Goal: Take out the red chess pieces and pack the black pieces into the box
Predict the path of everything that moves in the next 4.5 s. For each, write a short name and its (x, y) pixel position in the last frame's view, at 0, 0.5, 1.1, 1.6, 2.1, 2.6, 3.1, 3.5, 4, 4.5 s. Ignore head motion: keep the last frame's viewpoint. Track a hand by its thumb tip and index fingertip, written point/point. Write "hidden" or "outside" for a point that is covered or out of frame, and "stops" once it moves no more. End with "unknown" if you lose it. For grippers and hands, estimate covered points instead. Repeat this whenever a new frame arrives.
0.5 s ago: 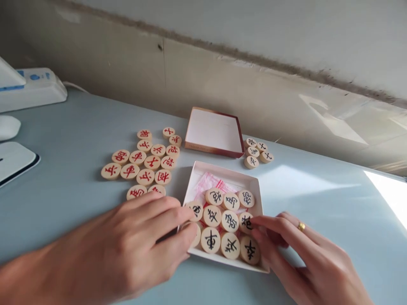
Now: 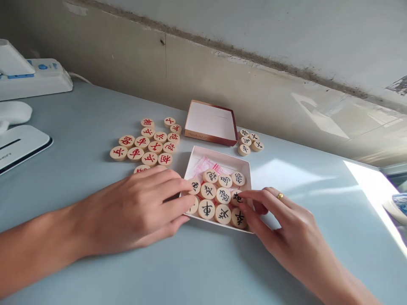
round wooden chess piece with black character: (211, 176) (211, 176) (211, 176) (211, 176) (211, 176) (211, 176) (207, 176) (204, 178) (205, 179) (215, 183)
left hand: (185, 207)/(194, 204) (186, 205)/(195, 203) (185, 207)/(194, 204) (183, 209)/(194, 206) (183, 210)/(191, 207) (189, 216)/(199, 205) (193, 215)/(199, 203) (195, 217)/(199, 204) (195, 215)/(199, 206) (195, 220)/(202, 207)
right hand: (248, 202)/(240, 200) (245, 202)/(238, 199) (244, 202)/(238, 199) (246, 202)/(242, 199) (260, 181)/(246, 171) (246, 200)/(226, 182) (215, 183)/(201, 178) (213, 190)/(199, 180) (218, 187)/(206, 188) (269, 164)/(250, 150)

